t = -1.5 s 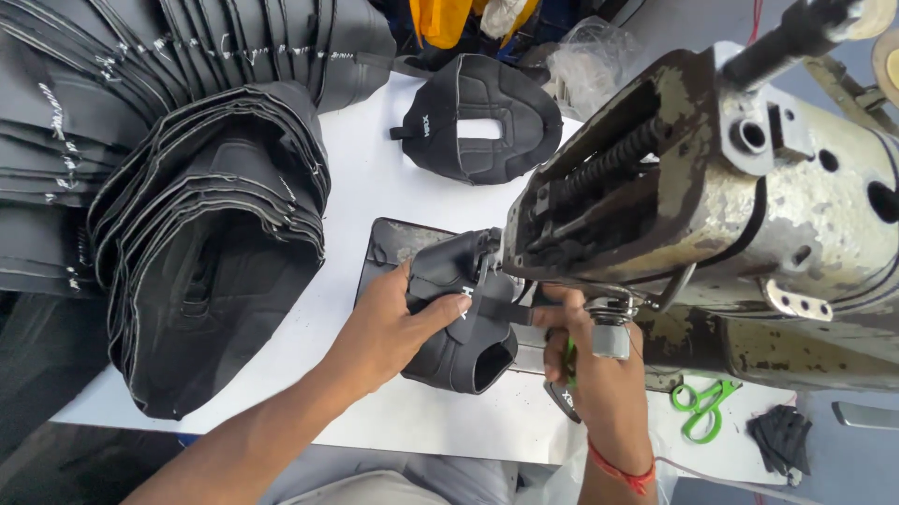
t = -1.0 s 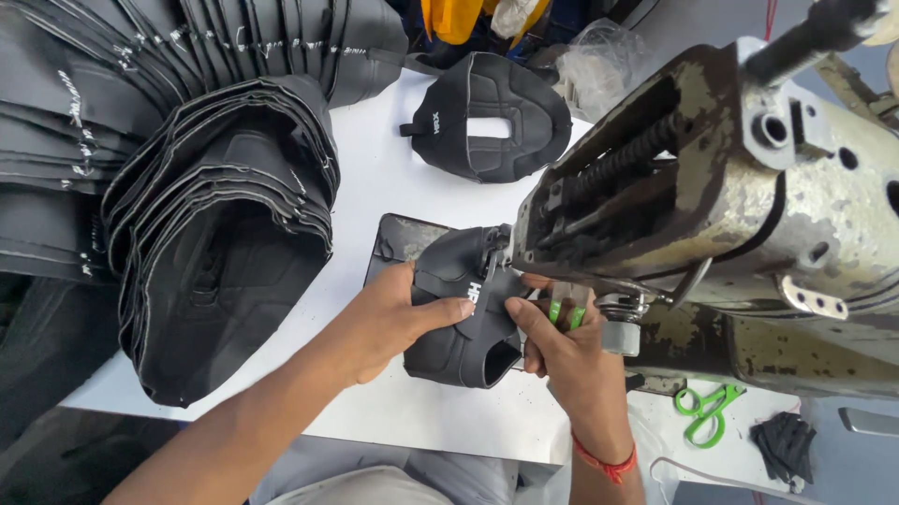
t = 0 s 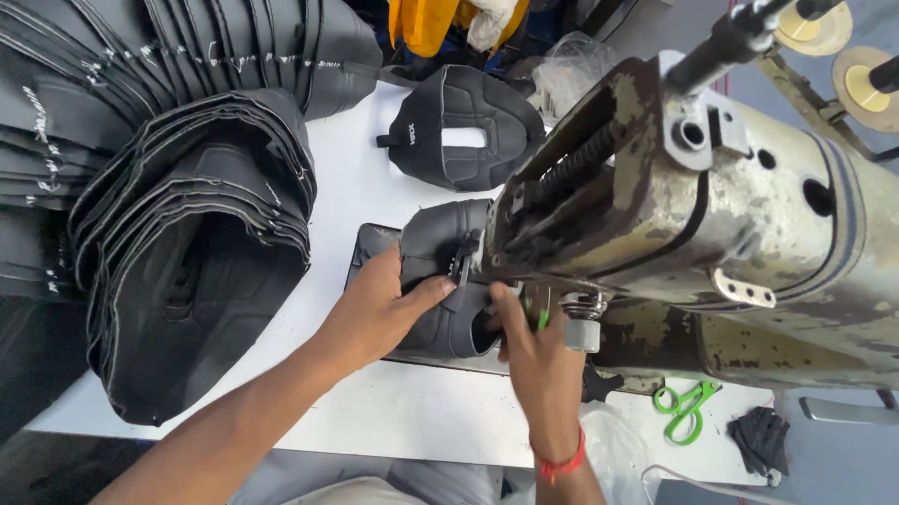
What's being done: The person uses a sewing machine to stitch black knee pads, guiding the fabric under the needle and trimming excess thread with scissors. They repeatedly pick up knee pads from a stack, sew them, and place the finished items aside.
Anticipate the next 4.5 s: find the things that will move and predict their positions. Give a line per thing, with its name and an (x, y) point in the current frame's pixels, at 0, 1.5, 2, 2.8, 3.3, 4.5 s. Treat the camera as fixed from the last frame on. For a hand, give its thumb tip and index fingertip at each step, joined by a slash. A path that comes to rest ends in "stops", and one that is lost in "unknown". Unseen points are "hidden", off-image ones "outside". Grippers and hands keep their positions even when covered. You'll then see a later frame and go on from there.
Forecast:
black knee pad with HRX logo: (444, 281) (452, 265) (447, 264) (453, 260) (418, 291) (440, 301)
green-handled thread snips: (542, 316) (472, 371) (502, 340) (489, 344) (522, 379) (481, 372)
left hand: (450, 283)/(443, 261) (453, 287)/(451, 228) (453, 275)/(437, 229) (444, 217)/(453, 221) (425, 321)/(419, 376) (442, 299)/(450, 262)
right hand: (499, 293)/(503, 295) (456, 351)/(471, 303) (484, 327)/(490, 279) (474, 329)/(485, 282) (485, 357)/(508, 307) (492, 348)/(477, 303)

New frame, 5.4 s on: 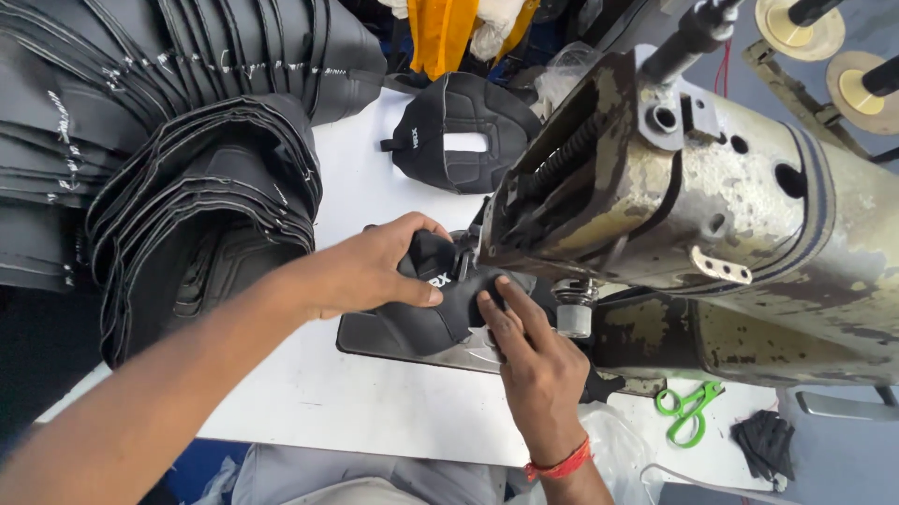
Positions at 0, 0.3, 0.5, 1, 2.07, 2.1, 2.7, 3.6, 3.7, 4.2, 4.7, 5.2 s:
black knee pad with HRX logo: (438, 292) (441, 292) (438, 284) (444, 256) (488, 217) stops
green-handled thread snips: (487, 351) (496, 324) (496, 318) (497, 344) (461, 381) (462, 381) (482, 361) stops
left hand: (438, 305)/(449, 253) (441, 299)/(442, 243) (441, 289)/(441, 234) (458, 250)/(485, 231) (389, 301)/(389, 289) (383, 326)/(386, 317) (406, 473)/(414, 465) (423, 480)/(433, 471) (423, 489)/(434, 479) (433, 488)/(440, 478) stops
right hand: (501, 318)/(485, 292) (505, 301)/(488, 277) (505, 301)/(489, 272) (519, 327)/(498, 282) (452, 372)/(454, 353) (452, 372)/(453, 354) (467, 347)/(471, 337) stops

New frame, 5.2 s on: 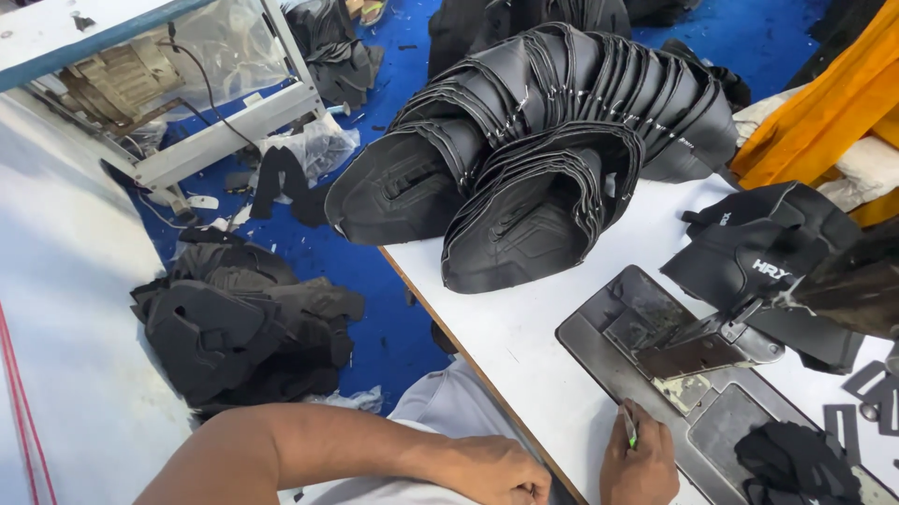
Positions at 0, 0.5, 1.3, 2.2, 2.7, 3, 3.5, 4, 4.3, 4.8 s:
black knee pad: (515, 233) (515, 233) (515, 233) (515, 233) (515, 233) (515, 233) (515, 233) (515, 233) (515, 233) (491, 239)
green-handled thread snips: (629, 428) (628, 428) (629, 439) (642, 453) (724, 449) (764, 439) (703, 484) (648, 491) (644, 497) (646, 487)
small black HRX logo patch: hidden hidden hidden hidden hidden hidden (685, 451) (604, 453) (605, 453) (605, 444)
left hand: (531, 504)/(534, 503) (525, 502)/(530, 504) outside outside outside outside/(574, 500) outside/(565, 504) (516, 394)/(534, 387) (452, 223)/(447, 191) (456, 233)/(447, 219)
right hand: (622, 411)/(631, 402) (620, 410)/(628, 401) (619, 418)/(626, 411) (634, 441)/(638, 411) (711, 433)/(722, 419) (745, 427)/(770, 423) (679, 455)/(704, 444) (614, 460)/(628, 457) (614, 464)/(628, 455) (613, 456)/(621, 446)

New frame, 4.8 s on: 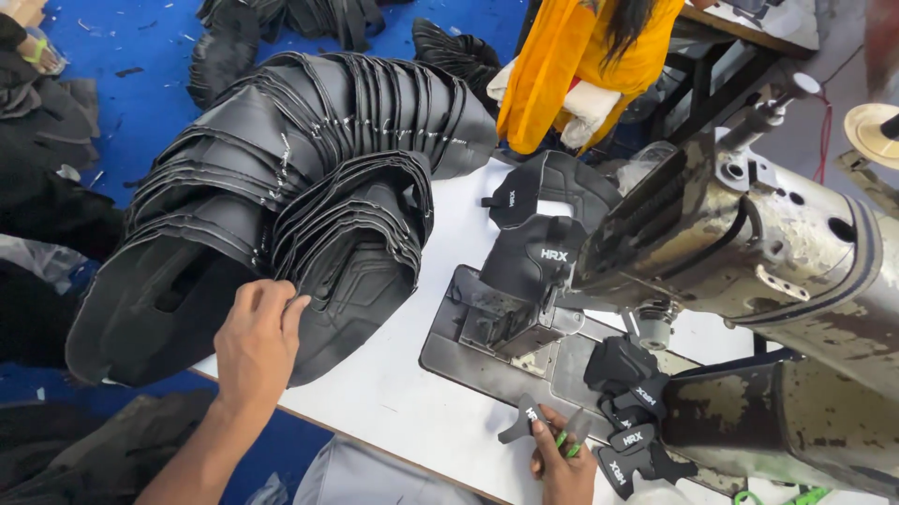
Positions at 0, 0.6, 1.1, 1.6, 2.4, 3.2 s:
black knee pad: (344, 302) (312, 402) (450, 386) (481, 443) (552, 451) (579, 432)
green-handled thread snips: (570, 439) (575, 440) (584, 447) (606, 470) (692, 501) hidden
small black HRX logo patch: (528, 418) (532, 421) (546, 425) (584, 447) (658, 477) hidden
left hand: (307, 302)/(290, 293) (296, 340)/(291, 316) outside/(470, 426) (465, 493)/(474, 450) (542, 489)/(532, 446) (556, 487)/(539, 446)
right hand: (537, 427)/(541, 412) (543, 426)/(541, 416) (560, 431)/(560, 423) (591, 460)/(586, 452) (637, 482)/(639, 471) (676, 434)/(661, 415)

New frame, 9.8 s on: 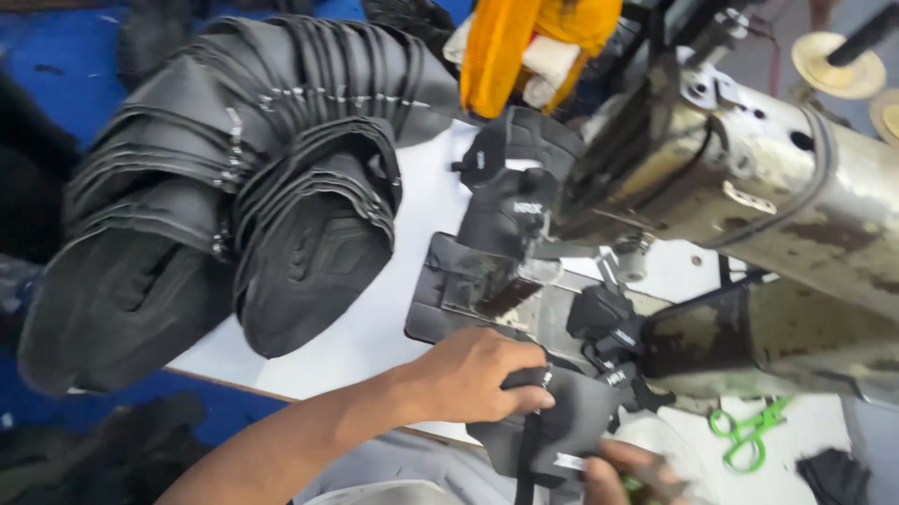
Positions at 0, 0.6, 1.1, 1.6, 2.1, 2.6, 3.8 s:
black knee pad: (545, 421) (536, 407) (527, 405) (526, 402) stops
green-handled thread snips: hidden (591, 452) (588, 445) (638, 421) (588, 385) stops
small black HRX logo patch: hidden (546, 424) (540, 424) (531, 414) (525, 404) stops
short black webbing strap: (527, 456) (527, 481) (525, 484) (514, 477) (508, 465) stops
left hand: (546, 411)/(535, 383) (528, 397)/(528, 384) (539, 405)/(527, 387) (534, 392)/(517, 380) (530, 382)/(512, 372) (529, 382)/(510, 372) (524, 384)/(502, 378)

